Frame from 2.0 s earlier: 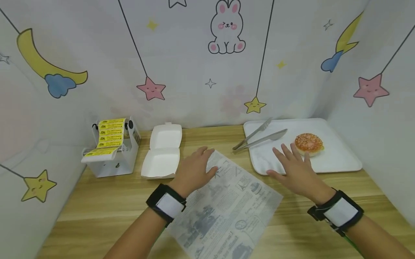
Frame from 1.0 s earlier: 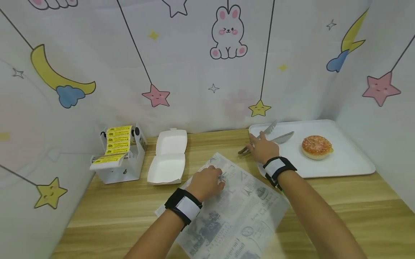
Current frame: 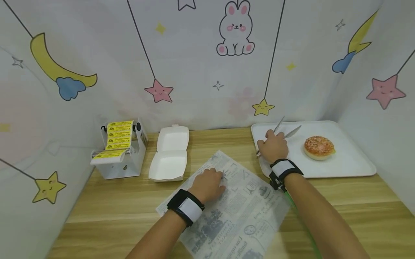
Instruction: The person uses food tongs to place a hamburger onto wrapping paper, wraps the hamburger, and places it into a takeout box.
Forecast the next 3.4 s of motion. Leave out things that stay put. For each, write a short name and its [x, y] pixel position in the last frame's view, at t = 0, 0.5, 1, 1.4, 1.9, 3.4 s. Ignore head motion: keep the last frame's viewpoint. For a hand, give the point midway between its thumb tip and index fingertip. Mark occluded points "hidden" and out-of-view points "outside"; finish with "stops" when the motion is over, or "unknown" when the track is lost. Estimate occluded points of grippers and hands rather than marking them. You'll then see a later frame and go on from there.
metal food tongs: [278, 137] [277, 132] [262, 135] [247, 143] [235, 157] [225, 191]
left hand: [219, 181] [217, 180] [217, 172] [208, 131] [210, 127] [182, 188]
right hand: [261, 139] [269, 140] [262, 154] [250, 166] [242, 181] [238, 197]

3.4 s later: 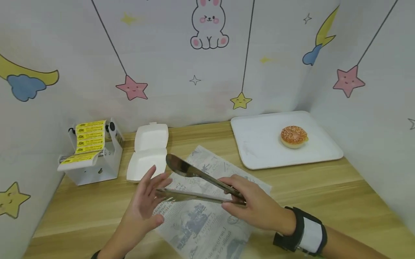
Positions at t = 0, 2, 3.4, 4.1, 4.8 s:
metal food tongs: [202, 185] [317, 154] [312, 151] [250, 181] [240, 195]
sesame bun hamburger: [294, 136] [294, 136] [279, 131] [211, 173] [204, 191]
left hand: [160, 187] [165, 239] [168, 235] stops
right hand: [218, 190] [314, 158] [310, 158] [255, 187] [243, 201]

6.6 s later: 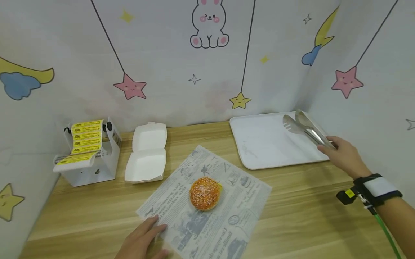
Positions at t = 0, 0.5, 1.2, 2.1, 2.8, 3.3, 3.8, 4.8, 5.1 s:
metal food tongs: [314, 135] [326, 152] [325, 155] [325, 160] stops
right hand: [316, 142] [326, 159] [323, 163] [274, 135] [200, 150] [201, 156] [200, 148] [205, 179] [205, 184]

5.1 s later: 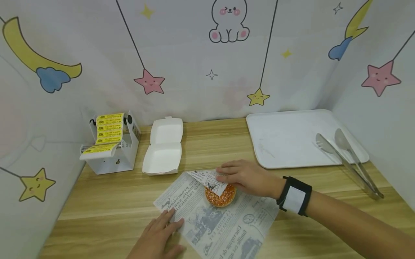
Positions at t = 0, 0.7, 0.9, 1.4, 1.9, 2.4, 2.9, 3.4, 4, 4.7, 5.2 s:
newsprint wrapping paper: [222, 209] [223, 210] [223, 210] [225, 210] [224, 210] [229, 214] [230, 213] [230, 213] [231, 201] stops
left hand: [183, 232] [192, 201] [206, 197] [211, 197] [212, 195] [216, 199] [217, 200] [218, 199] [220, 198] [223, 193] [223, 199]
right hand: [220, 180] [222, 181] [222, 180] [224, 180] [245, 235] outside outside [238, 247] [248, 213] [247, 206] [246, 204]

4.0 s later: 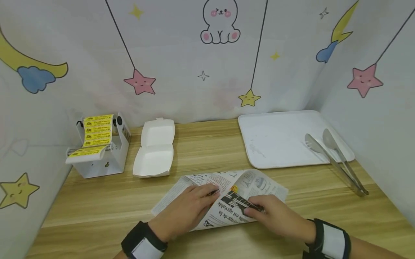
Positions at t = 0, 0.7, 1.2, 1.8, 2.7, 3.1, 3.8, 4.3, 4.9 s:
left hand: [213, 199] [215, 194] [215, 200] [220, 200] [222, 202] [222, 202] [224, 204] stops
right hand: [241, 213] [240, 206] [238, 204] [241, 202] [277, 189] [274, 190] [273, 179] [245, 183] [230, 189]

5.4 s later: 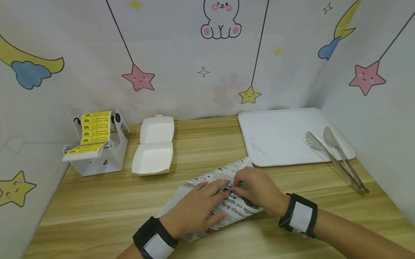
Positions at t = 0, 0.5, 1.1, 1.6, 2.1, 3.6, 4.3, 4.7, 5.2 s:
newsprint wrapping paper: [226, 199] [226, 199] [225, 198] [225, 198] [217, 202] [224, 194] [223, 195] [221, 196] [219, 196]
left hand: [225, 201] [225, 201] [224, 201] [222, 201] [158, 208] [211, 179] [200, 185] unknown

